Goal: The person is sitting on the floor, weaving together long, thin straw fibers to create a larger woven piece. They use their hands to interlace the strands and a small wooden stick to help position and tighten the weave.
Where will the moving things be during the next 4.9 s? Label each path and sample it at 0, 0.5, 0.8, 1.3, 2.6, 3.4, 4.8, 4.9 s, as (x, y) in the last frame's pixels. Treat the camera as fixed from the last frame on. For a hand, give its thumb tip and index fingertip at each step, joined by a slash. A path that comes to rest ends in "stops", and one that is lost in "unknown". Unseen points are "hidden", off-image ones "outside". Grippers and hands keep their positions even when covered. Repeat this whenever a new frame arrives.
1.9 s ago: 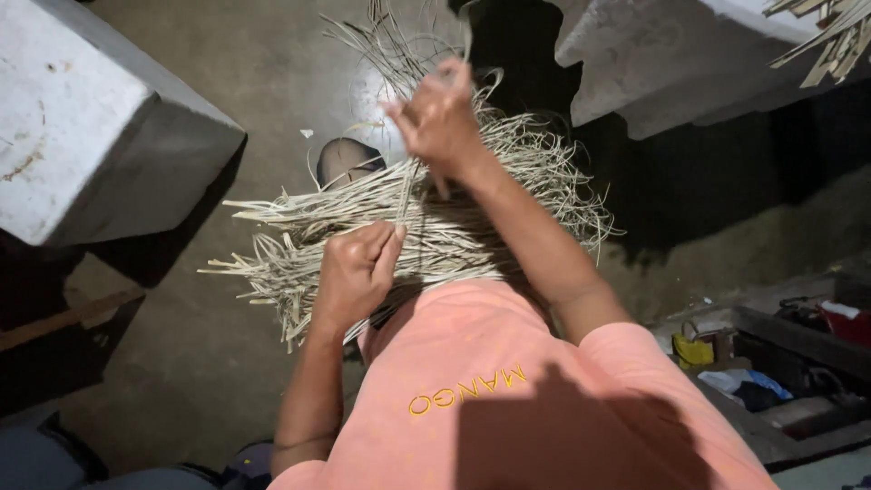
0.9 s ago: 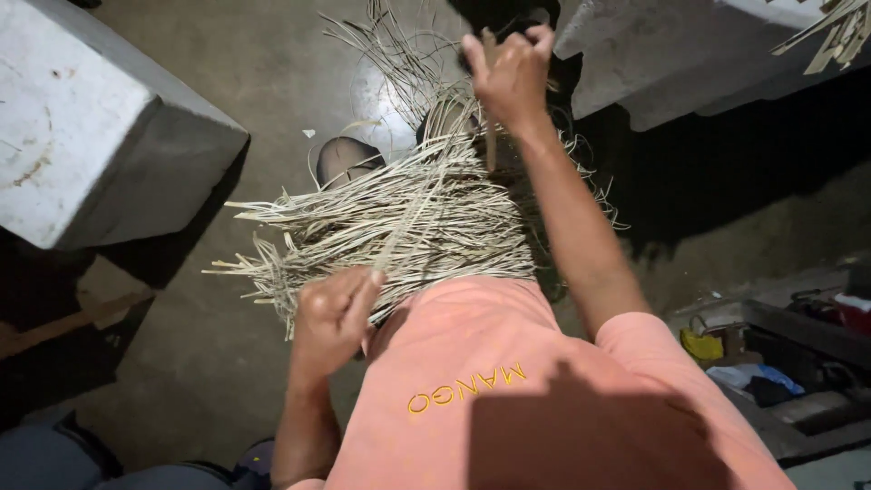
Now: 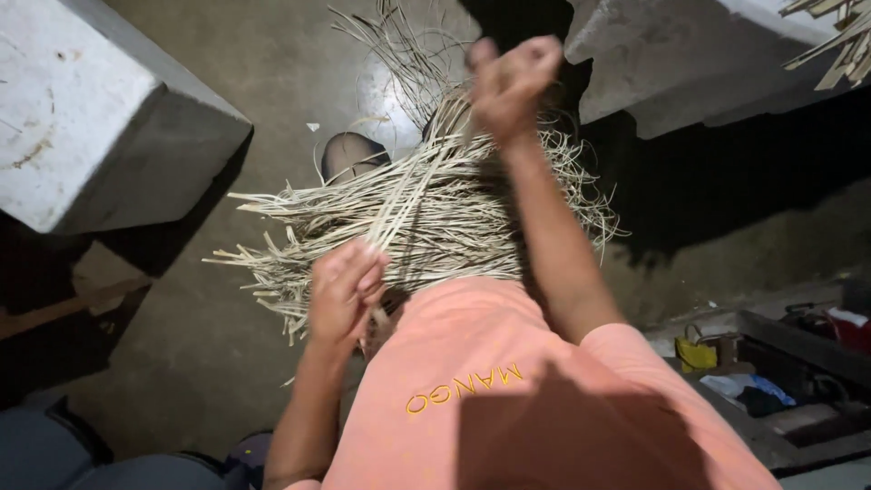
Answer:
small flat wooden stick: (475, 112) hidden hidden hidden (409, 231) (459, 102) (479, 252) (475, 252)
small bunch of straw strands: (391, 220) (386, 217) (400, 203) (379, 193) (374, 210) (341, 177) (292, 94) (257, 50)
left hand: (373, 253)/(384, 259) (378, 223)/(388, 222) (385, 241)/(396, 246) (360, 220)/(376, 224) (374, 228)/(366, 242) (374, 211)/(381, 219) (289, 117)/(302, 126) (269, 71)/(286, 87)
right hand: (482, 58)/(506, 63) (388, 192)/(381, 207) (412, 108)/(426, 150) (479, 135)/(450, 139) (363, 173)/(346, 183) (372, 172)/(366, 173) (477, 208)/(465, 175) (463, 221)/(450, 194)

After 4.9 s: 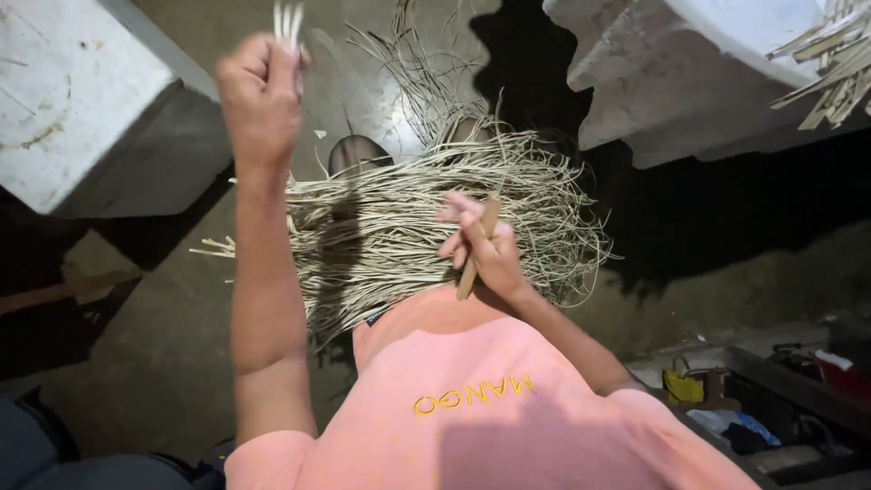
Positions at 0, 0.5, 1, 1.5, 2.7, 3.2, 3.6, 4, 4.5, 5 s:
small flat wooden stick: (478, 246) (530, 224) (621, 237) (731, 246) (515, 199) (590, 231) (484, 243) (578, 187) (450, 186) (429, 177)
small bunch of straw strands: (287, 33) (323, 186) (552, 205) (525, 179) (368, 253) (364, 229) (371, 218) (425, 218) (424, 164) (383, 193)
left hand: (296, 53)/(310, 71) (392, 142)/(383, 147) (479, 210)/(473, 216) (483, 193)/(465, 202) (467, 293)/(456, 267) (446, 235)/(451, 224) (461, 236)/(453, 231) (380, 248)/(386, 243) (413, 187)/(408, 186) (366, 214)/(354, 222)
right hand: (469, 214)/(457, 189) (524, 185)/(497, 183) (676, 191)/(671, 184) (727, 229)/(714, 228) (514, 154)/(507, 171) (590, 178)/(568, 185) (439, 199)/(456, 220) (567, 136)/(567, 161) (428, 136)/(409, 142) (411, 125)/(415, 139)

